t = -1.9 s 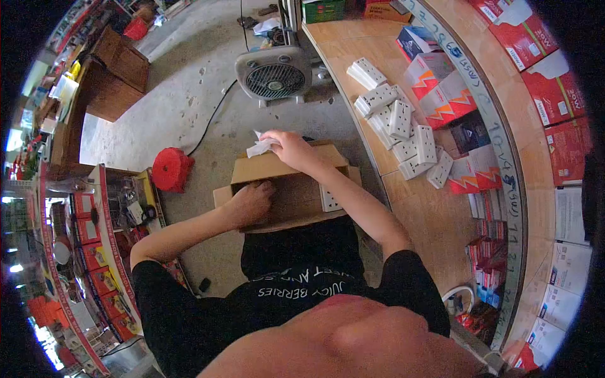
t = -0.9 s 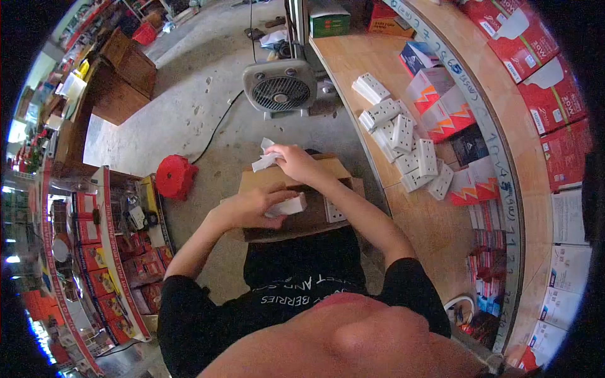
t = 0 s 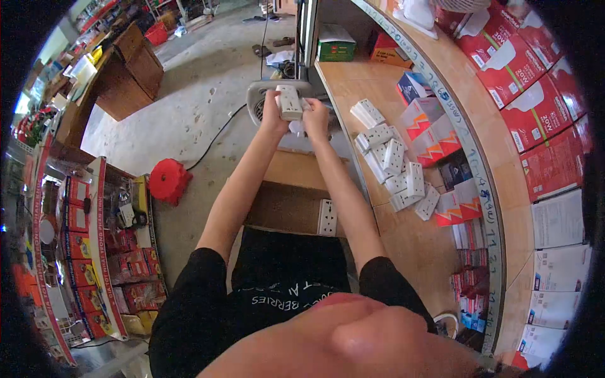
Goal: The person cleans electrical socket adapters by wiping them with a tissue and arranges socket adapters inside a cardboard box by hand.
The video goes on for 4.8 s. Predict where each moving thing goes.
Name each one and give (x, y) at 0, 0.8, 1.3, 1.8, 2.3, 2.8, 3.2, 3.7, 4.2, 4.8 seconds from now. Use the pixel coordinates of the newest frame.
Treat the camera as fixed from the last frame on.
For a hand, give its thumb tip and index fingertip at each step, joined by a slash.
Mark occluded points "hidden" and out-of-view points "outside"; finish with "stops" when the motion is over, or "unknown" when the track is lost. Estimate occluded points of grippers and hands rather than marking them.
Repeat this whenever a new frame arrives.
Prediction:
white socket adapter: (289, 102) (288, 111) (285, 115) (290, 120) (289, 114) (277, 116) (268, 118) (286, 116) (292, 110) (290, 115)
white tissue: (299, 121) (294, 145) (296, 149) (299, 114) (288, 115) (287, 118) (269, 118) (282, 127) (294, 117) (290, 111)
left hand: (276, 90)/(290, 88) (276, 100)/(291, 99) (270, 108)/(288, 104) (279, 108)/(294, 106) (279, 105)/(298, 101) unknown
right hand: (303, 103)/(303, 99) (284, 126)/(289, 118) (291, 123)/(288, 120) (300, 122)/(298, 100) (290, 122)/(289, 98) (287, 125)/(283, 102) (263, 146)/(254, 129) (286, 129)/(280, 108) (293, 120)/(295, 99) (293, 123)/(294, 97)

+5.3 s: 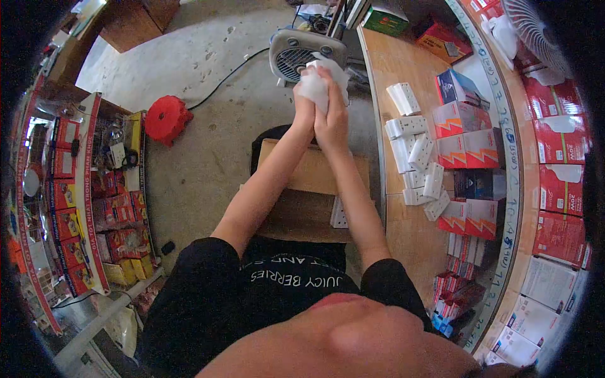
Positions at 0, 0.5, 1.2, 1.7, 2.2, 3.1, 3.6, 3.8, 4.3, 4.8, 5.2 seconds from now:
white socket adapter: (312, 77) (325, 86) (318, 83) (335, 93) (318, 84) (333, 90) (310, 70) (335, 81) (309, 76) (341, 91) (305, 86)
white tissue: (320, 85) (343, 84) (335, 81) (353, 81) (328, 82) (351, 80) (319, 84) (343, 76) (322, 71) (348, 86) (316, 77)
left hand: (311, 76)/(322, 73) (313, 67)/(326, 74) (304, 64)/(316, 69) (326, 68)/(337, 75) (306, 66)/(323, 68) (328, 65)/(344, 72) (293, 66)/(313, 64) (329, 67)/(341, 63) (299, 64)/(317, 60) (337, 70)/(351, 66) (293, 62)/(315, 65)
right hand: (320, 99)/(323, 71) (346, 92)/(351, 77) (334, 93)/(342, 72) (356, 90)/(366, 71) (330, 97)/(340, 69) (353, 91)/(370, 69) (324, 99)/(327, 74) (341, 93)/(349, 68) (315, 105)/(314, 77) (352, 96)/(361, 72) (314, 110)/(313, 82)

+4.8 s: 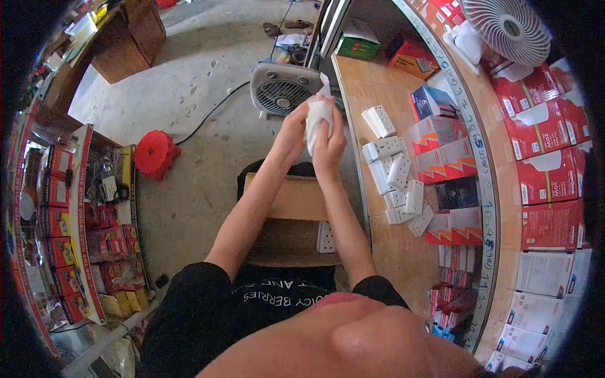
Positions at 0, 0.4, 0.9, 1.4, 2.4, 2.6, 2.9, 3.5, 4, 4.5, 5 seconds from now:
white socket adapter: (314, 123) (281, 120) (316, 122) (301, 120) (310, 124) (325, 129) (328, 120) (314, 125) (301, 114) (297, 108) (301, 113)
white tissue: (319, 117) (288, 113) (321, 115) (305, 115) (326, 127) (333, 109) (339, 123) (330, 115) (319, 108) (312, 108) (326, 109)
left hand: (308, 103)/(322, 98) (268, 98)/(289, 99) (310, 107)/(316, 101) (300, 101)/(305, 92) (306, 106)/(312, 97) (322, 111)/(328, 103) (339, 123)/(335, 103) (322, 108)/(322, 97) (303, 97)/(303, 87) (294, 95)/(306, 85) (303, 97)/(300, 86)
right hand: (323, 127)/(330, 103) (289, 143)/(285, 117) (328, 119)/(340, 102) (310, 126)/(320, 105) (321, 130)/(326, 115) (330, 125)/(336, 115) (330, 122)/(331, 116) (327, 120)/(329, 113) (319, 124)/(321, 110) (311, 123)/(308, 101) (330, 115)/(329, 107)

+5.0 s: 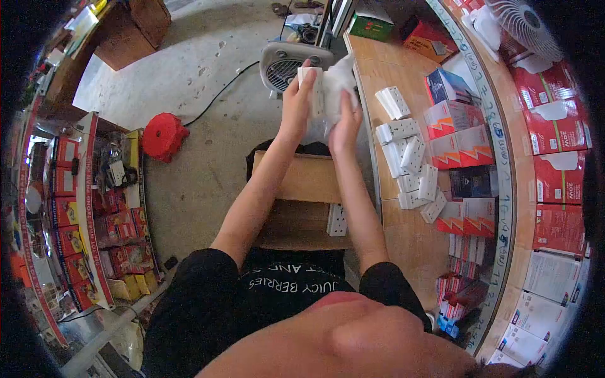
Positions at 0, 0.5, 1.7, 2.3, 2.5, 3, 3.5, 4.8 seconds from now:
white socket adapter: (312, 92) (304, 88) (308, 91) (303, 94) (287, 89) (314, 96) (304, 93) (318, 90)
white tissue: (338, 88) (347, 95) (333, 93) (322, 80) (311, 87) (339, 86) (321, 80) (336, 99)
left hand: (314, 74)/(311, 64) (288, 67)/(312, 66) (291, 73)/(304, 76) (297, 74)/(315, 72) (272, 67)/(299, 59) (306, 73)/(335, 69) (294, 72)/(313, 69) (334, 90)/(321, 84)
right hand: (343, 93)/(342, 86) (366, 95)/(360, 85) (335, 97)/(327, 93) (322, 103)/(322, 93) (323, 103)/(322, 93) (339, 99)/(339, 90) (322, 104)/(325, 89) (344, 103)/(337, 98)

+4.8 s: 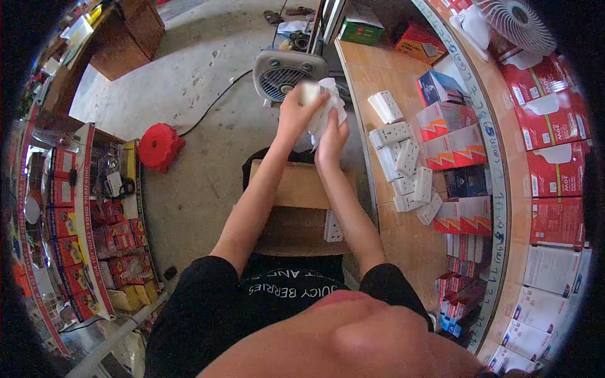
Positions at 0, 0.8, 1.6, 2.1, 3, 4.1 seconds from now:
white socket adapter: (310, 97) (323, 113) (280, 101) (300, 93) (287, 106) (302, 81)
white tissue: (328, 106) (340, 93) (311, 101) (311, 86) (297, 97) (319, 116)
left hand: (326, 97)/(313, 92) (332, 100)/(327, 95) (265, 83)/(277, 81) (299, 91)/(313, 97) (270, 94)/(282, 88) (308, 88)/(294, 69)
right hand: (337, 110)/(329, 105) (345, 102)/(339, 96) (322, 107)/(317, 103) (312, 106)/(312, 90) (308, 109)/(308, 104) (332, 110)/(327, 103)

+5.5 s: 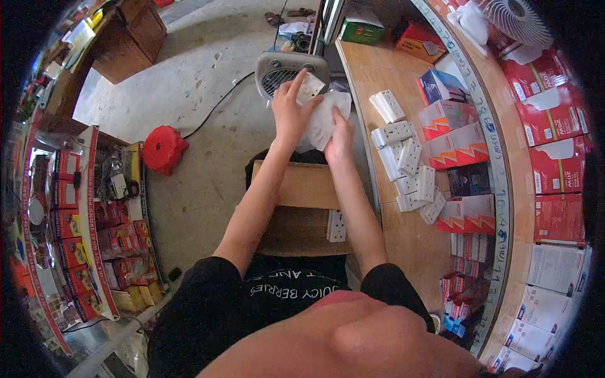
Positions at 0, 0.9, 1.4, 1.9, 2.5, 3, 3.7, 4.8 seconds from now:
white socket adapter: (309, 89) (318, 98) (323, 113) (311, 105) (312, 103) (309, 104) (305, 102) (295, 97)
white tissue: (327, 117) (343, 95) (347, 94) (329, 93) (338, 89) (324, 93) (317, 88) (303, 93)
left hand: (320, 100)/(306, 72) (328, 105)/(316, 86) (325, 105)/(326, 98) (305, 90)/(316, 96) (303, 89)/(315, 93) (300, 89)/(310, 92) (292, 86)/(305, 89) (285, 82)/(299, 85)
right hand: (335, 107)/(330, 101) (348, 100)/(348, 96) (355, 100)/(355, 96) (336, 105)/(337, 97) (341, 102)/(344, 95) (329, 107)/(330, 100) (326, 105)/(328, 98) (313, 112)/(313, 102)

